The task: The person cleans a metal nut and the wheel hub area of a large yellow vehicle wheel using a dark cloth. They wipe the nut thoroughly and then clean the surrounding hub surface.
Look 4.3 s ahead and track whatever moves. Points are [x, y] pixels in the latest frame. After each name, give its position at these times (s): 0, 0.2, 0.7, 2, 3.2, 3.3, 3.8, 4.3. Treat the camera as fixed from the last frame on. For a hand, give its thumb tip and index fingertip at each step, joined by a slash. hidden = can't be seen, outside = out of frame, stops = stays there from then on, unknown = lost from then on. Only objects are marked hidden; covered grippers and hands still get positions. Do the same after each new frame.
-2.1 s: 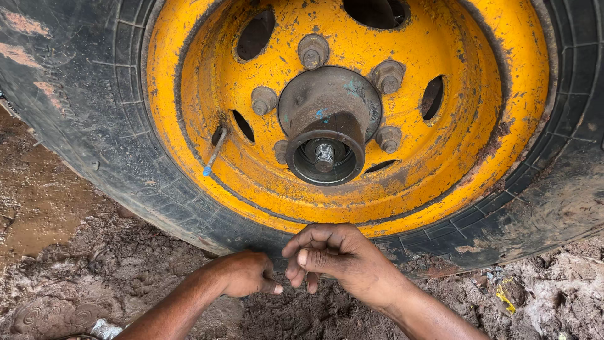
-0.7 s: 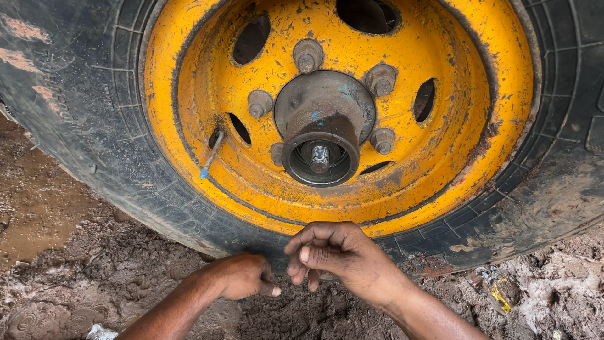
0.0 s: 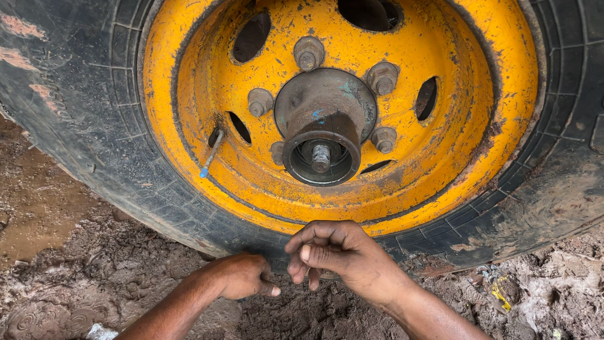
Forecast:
dark blue cloth: hidden hidden hidden hidden hidden hidden [337, 241] [333, 145]
left hand: [278, 295]/[261, 290] [278, 297]/[261, 291] [279, 295]/[262, 287] [279, 296]/[263, 291] [325, 195]/[337, 153] [323, 191]/[333, 149] [329, 220]/[334, 216] [335, 190]/[347, 153]
right hand: [303, 249]/[290, 253] [304, 248]/[291, 252] [336, 213]/[331, 178] [338, 210]/[340, 168] [419, 208]/[405, 199] [410, 211]/[397, 202] [393, 218]/[382, 208] [396, 217]/[384, 208]

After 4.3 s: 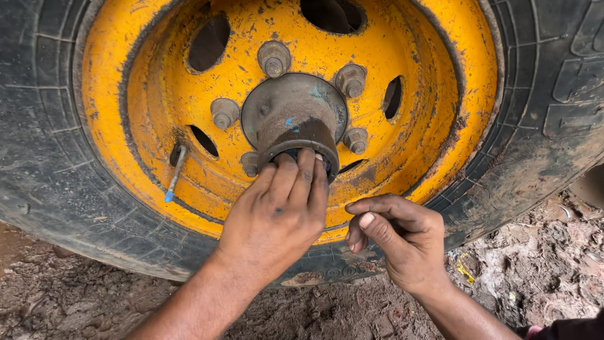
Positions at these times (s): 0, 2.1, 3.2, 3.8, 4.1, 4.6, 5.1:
left hand: [304, 202]/[310, 163] outside outside/[259, 335] [263, 334]/[257, 328] [302, 302]/[292, 294] [398, 170]/[432, 160] outside
right hand: [367, 218]/[354, 210] [319, 231]/[310, 238] [331, 208]/[311, 220] [333, 208]/[314, 221] [328, 207]/[307, 219] [553, 146]/[506, 157] outside

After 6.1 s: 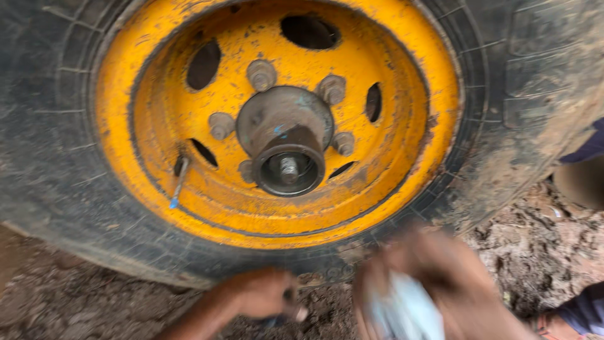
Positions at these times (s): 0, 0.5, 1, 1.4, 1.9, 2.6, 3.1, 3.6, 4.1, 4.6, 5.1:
silver castle nut: [406, 308] [283, 198] [285, 183] [288, 181] [294, 180] [284, 177] [274, 177] [285, 186] [294, 183] stops
dark blue cloth: [278, 314] [272, 236] [277, 225] [284, 218] [290, 214] [298, 208] [290, 223] [282, 237] hidden hidden hidden
left hand: [303, 320]/[288, 311] [290, 210]/[286, 203] [289, 196]/[280, 191] [287, 197]/[280, 187] [280, 202]/[281, 176] [288, 186]/[285, 179] [287, 193]/[282, 159] [288, 184]/[285, 214] [303, 193]/[281, 189] [294, 202]/[275, 173] [301, 202]/[285, 183]
right hand: [391, 238]/[359, 224] [306, 186]/[294, 187] [301, 192]/[302, 181] [303, 192]/[304, 181] [306, 194]/[298, 198] [308, 189]/[311, 184] [322, 169]/[311, 192] [315, 182]/[302, 212] [310, 196]/[302, 220] [315, 188]/[304, 213] [307, 190]/[304, 197]

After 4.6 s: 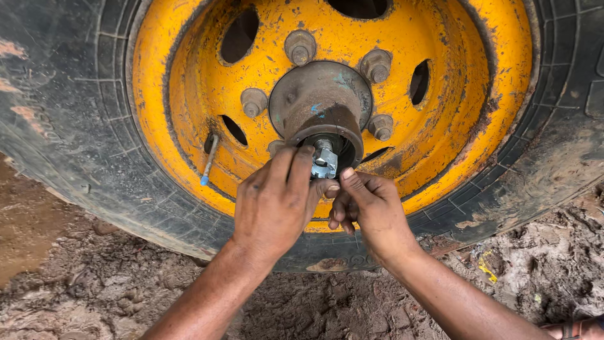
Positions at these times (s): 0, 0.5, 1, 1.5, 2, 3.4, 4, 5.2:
silver castle nut: [324, 163] [331, 164] [325, 167] [325, 166] [325, 164] [329, 153] stops
left hand: [325, 184]/[308, 150] [334, 184]/[318, 162] [311, 180]/[314, 147] [301, 181]/[308, 148] [317, 175]/[315, 158] [316, 159]/[312, 135] [315, 163]/[310, 171] [312, 157]/[309, 142]
right hand: [349, 170]/[333, 196] [341, 171]/[336, 179] [339, 166]/[338, 191] [344, 165]/[333, 189] [340, 168]/[334, 189] [346, 158]/[327, 183] [334, 146]/[329, 180] [351, 154]/[316, 177]

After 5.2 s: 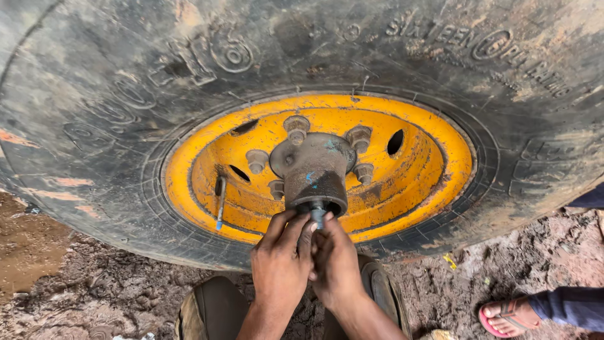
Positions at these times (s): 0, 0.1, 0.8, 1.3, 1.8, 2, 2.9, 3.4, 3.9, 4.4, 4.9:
left hand: [309, 228]/[306, 214] [307, 228]/[304, 214] [273, 233]/[267, 224] [274, 235]/[268, 225] [272, 235]/[268, 225] [271, 232]/[265, 223] [268, 229]/[261, 220] [270, 229]/[263, 220] [304, 231]/[299, 210] [307, 234]/[309, 208] [313, 227]/[304, 212]
right hand: [336, 214]/[310, 232] [335, 217]/[307, 234] [332, 215]/[306, 230] [337, 211]/[309, 224] [337, 208]/[309, 230] [329, 208]/[309, 232] [333, 204]/[309, 229] [325, 208]/[308, 223] [333, 212]/[311, 235] [332, 216]/[317, 237] [332, 214]/[324, 240]

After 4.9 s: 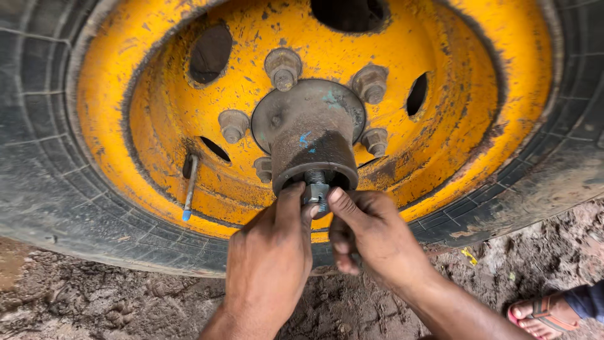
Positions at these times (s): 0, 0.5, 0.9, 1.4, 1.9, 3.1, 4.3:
silver castle nut: [317, 196] [315, 201] [311, 197] [325, 226] [359, 266] [420, 249] hidden
dark blue cloth: hidden hidden hidden [311, 264] [312, 305] [349, 275] [343, 253]
left hand: [314, 207]/[299, 186] [324, 191]/[306, 214] [316, 202]/[286, 204] [315, 209]/[325, 230] [353, 283]/[360, 264] [351, 253]/[343, 254] [349, 245]/[320, 179]
right hand: [340, 188]/[331, 227] [360, 212]/[318, 235] [357, 208]/[322, 230] [361, 209]/[324, 228] [356, 302]/[349, 236] [412, 257]/[432, 223] outside

